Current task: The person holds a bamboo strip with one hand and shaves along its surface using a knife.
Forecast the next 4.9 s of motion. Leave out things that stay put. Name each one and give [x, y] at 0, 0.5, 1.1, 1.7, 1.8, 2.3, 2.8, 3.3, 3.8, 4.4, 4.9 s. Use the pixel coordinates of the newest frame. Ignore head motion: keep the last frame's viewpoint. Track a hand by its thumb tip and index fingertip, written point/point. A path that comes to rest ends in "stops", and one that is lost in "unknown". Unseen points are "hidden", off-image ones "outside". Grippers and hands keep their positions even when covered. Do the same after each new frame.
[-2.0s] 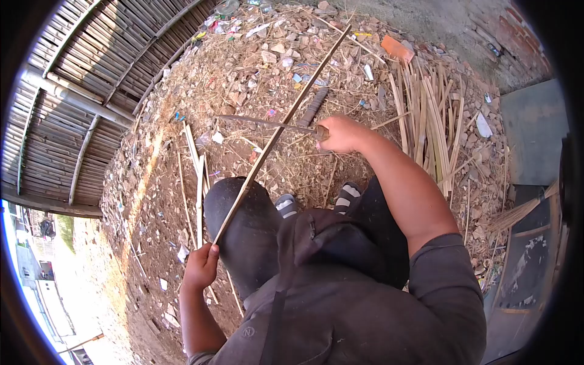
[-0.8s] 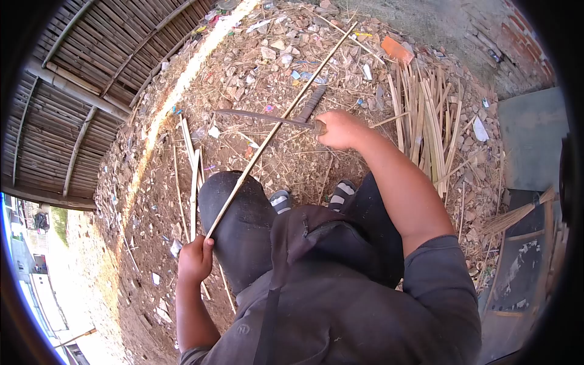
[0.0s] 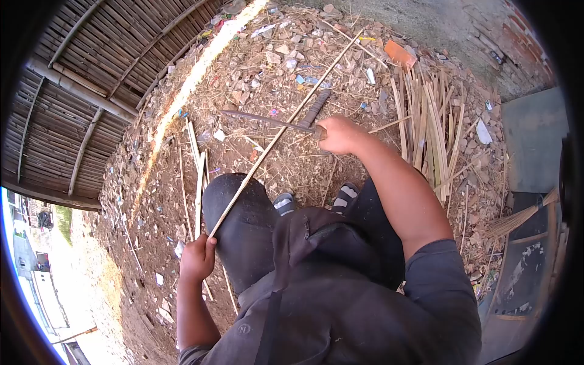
long knife with wooden handle: [280, 123] [275, 135] [291, 113] [270, 140] [272, 156] [272, 152] [289, 116] [298, 98] [294, 100] [277, 148] [278, 155]
left hand: [214, 238]/[206, 247] [217, 237]/[208, 246] [218, 233]/[209, 242] [212, 247]/[205, 256] [211, 247]/[205, 254] [210, 249]/[203, 257] [211, 246]/[204, 254] [210, 246]/[205, 253] [210, 247]/[204, 252] [210, 250]/[204, 254] [208, 250]/[201, 258]
right hand: [323, 145]/[323, 137] [325, 147]/[324, 139] [336, 134]/[331, 127] [323, 147]/[317, 140] [322, 155]/[314, 144] [325, 152]/[319, 141] [333, 137]/[325, 130] [332, 126]/[336, 117] [334, 129]/[333, 123] [332, 148]/[329, 138] [325, 152]/[328, 140]

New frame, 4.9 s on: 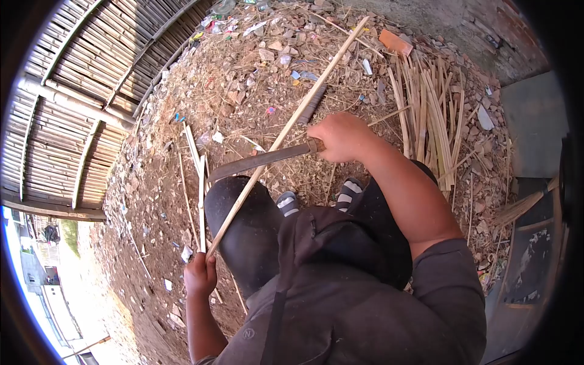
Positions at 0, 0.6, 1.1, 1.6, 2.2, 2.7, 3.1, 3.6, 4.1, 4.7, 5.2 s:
long bamboo strip: [279, 140] [268, 142] [279, 146] [282, 144] [279, 132] [297, 132] [299, 131] [265, 126] [263, 146] [268, 158] [275, 161]
long knife with wooden handle: [276, 156] [273, 135] [276, 129] [285, 108] [335, 62] [332, 44] [285, 67] [258, 108] [271, 113] [270, 148] [278, 149]
left hand: [212, 256]/[205, 264] [210, 256]/[209, 267] [217, 252]/[212, 262] [217, 250]/[209, 261] [216, 251]/[210, 264] [220, 270]/[215, 271] [239, 254]/[216, 241] [237, 231]/[231, 226] [231, 223]/[231, 232] [234, 225]/[232, 233] [237, 229]/[232, 234]
right hand: [324, 149]/[327, 137] [321, 146]/[322, 137] [318, 151]/[321, 138] [323, 137]/[324, 126] [339, 101]/[349, 102] [329, 101]/[329, 101] [309, 126]/[306, 119] [308, 139]/[305, 117] [319, 132]/[321, 124] [317, 155]/[319, 142] [323, 153]/[322, 139]

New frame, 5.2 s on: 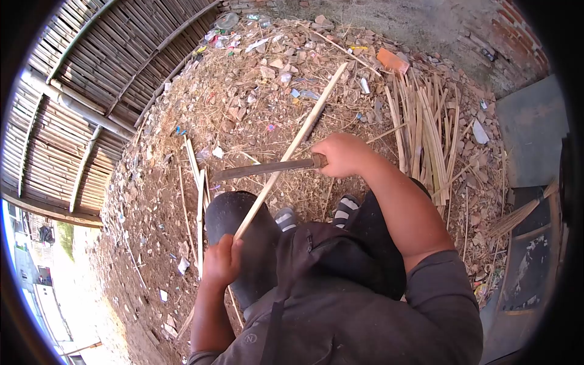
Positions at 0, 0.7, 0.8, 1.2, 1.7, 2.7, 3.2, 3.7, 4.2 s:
long bamboo strip: [275, 177] [266, 174] [273, 176] [277, 183] [277, 182] [265, 177] [265, 176] [267, 174] [253, 163]
long knife with wooden handle: [278, 166] [275, 144] [272, 163] [279, 168] [274, 162] [292, 120] [298, 114] [301, 109] [272, 145]
left hand: [238, 241]/[232, 247] [237, 241]/[232, 245] [238, 242]/[233, 246] [242, 242]/[235, 246] [240, 242]/[234, 248] [233, 234]/[229, 244] [230, 232]/[231, 244] [230, 232]/[230, 245] [223, 228]/[229, 243]
right hand: [321, 171]/[320, 157] [321, 163]/[319, 154] [324, 161]/[322, 155] [325, 169]/[324, 156] [322, 173]/[323, 158] [322, 151]/[330, 140] [324, 151]/[330, 144] [328, 140]/[336, 131] [312, 162]/[313, 145]

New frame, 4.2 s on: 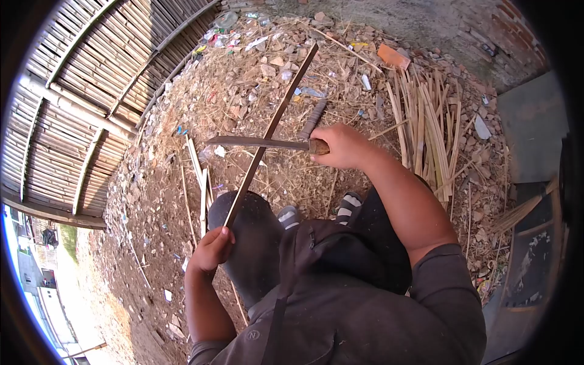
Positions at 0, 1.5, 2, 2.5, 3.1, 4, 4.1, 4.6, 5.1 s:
long bamboo strip: [255, 162] [264, 172] [265, 172] [258, 168] [269, 178] [275, 174] [265, 165] stops
long knife with wooden handle: [274, 143] [290, 112] [294, 116] [277, 132] [264, 170] [270, 170] [289, 121] [295, 114] [293, 113]
left hand: [226, 228]/[232, 242] [233, 230]/[235, 243] [233, 230]/[236, 243] [231, 227]/[236, 242] [237, 232]/[236, 243] stops
right hand: [315, 160]/[315, 143] [322, 139]/[323, 129] [328, 140]/[327, 129] [318, 153]/[316, 142] [314, 162]/[311, 150] [318, 167]/[314, 154] [327, 146]/[326, 137] stops

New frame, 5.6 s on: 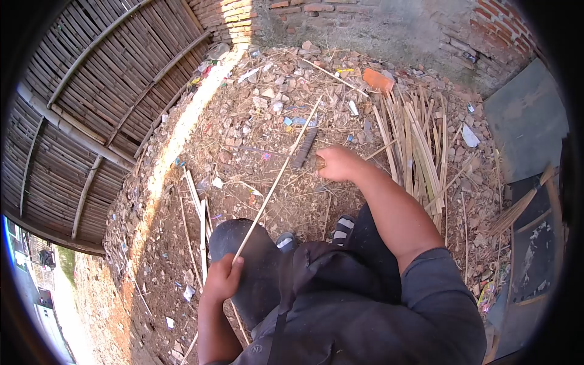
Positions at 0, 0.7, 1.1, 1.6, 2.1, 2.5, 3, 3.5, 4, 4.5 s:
long bamboo strip: [269, 194] [276, 213] [276, 212] [273, 204] [266, 194] [265, 190] [275, 200] [251, 199] [253, 232] [251, 226]
long knife with wooden handle: [283, 156] [282, 202] [276, 208] [276, 172] [291, 124] [295, 119] [339, 93] [304, 95] [268, 186] [267, 172]
left hand: [241, 259]/[235, 267] [244, 261]/[236, 268] [244, 261]/[237, 267] [242, 261]/[236, 268] [240, 261]/[234, 270] [237, 261]/[233, 270] [241, 266]/[235, 274] [227, 276]/[222, 274] [230, 282]/[223, 284] [227, 277]/[225, 286]
right hand: [322, 171]/[320, 163] [319, 198]/[313, 188] [318, 200]/[312, 190] [319, 182]/[315, 175] [321, 155]/[324, 147] [325, 149]/[325, 137] [344, 130]/[351, 128] [327, 139]/[333, 132] [304, 193]/[312, 181] [306, 184]/[307, 175]

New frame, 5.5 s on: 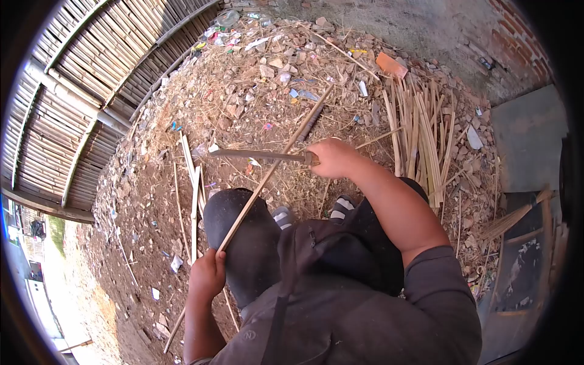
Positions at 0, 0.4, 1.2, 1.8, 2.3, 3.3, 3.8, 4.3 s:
long bamboo strip: [254, 197] [251, 190] [252, 189] [250, 190] [252, 193] [253, 184] stops
long knife with wooden handle: [271, 155] [281, 127] [269, 153] [279, 132] [279, 132] [287, 120] [285, 129] [287, 128]
right hand: [314, 168]/[314, 158] [317, 151]/[317, 138] [314, 167]/[314, 160] [320, 157]/[316, 146] [318, 157]/[320, 151] [326, 149]/[325, 141] [324, 156]/[325, 145] [326, 153]/[329, 145]

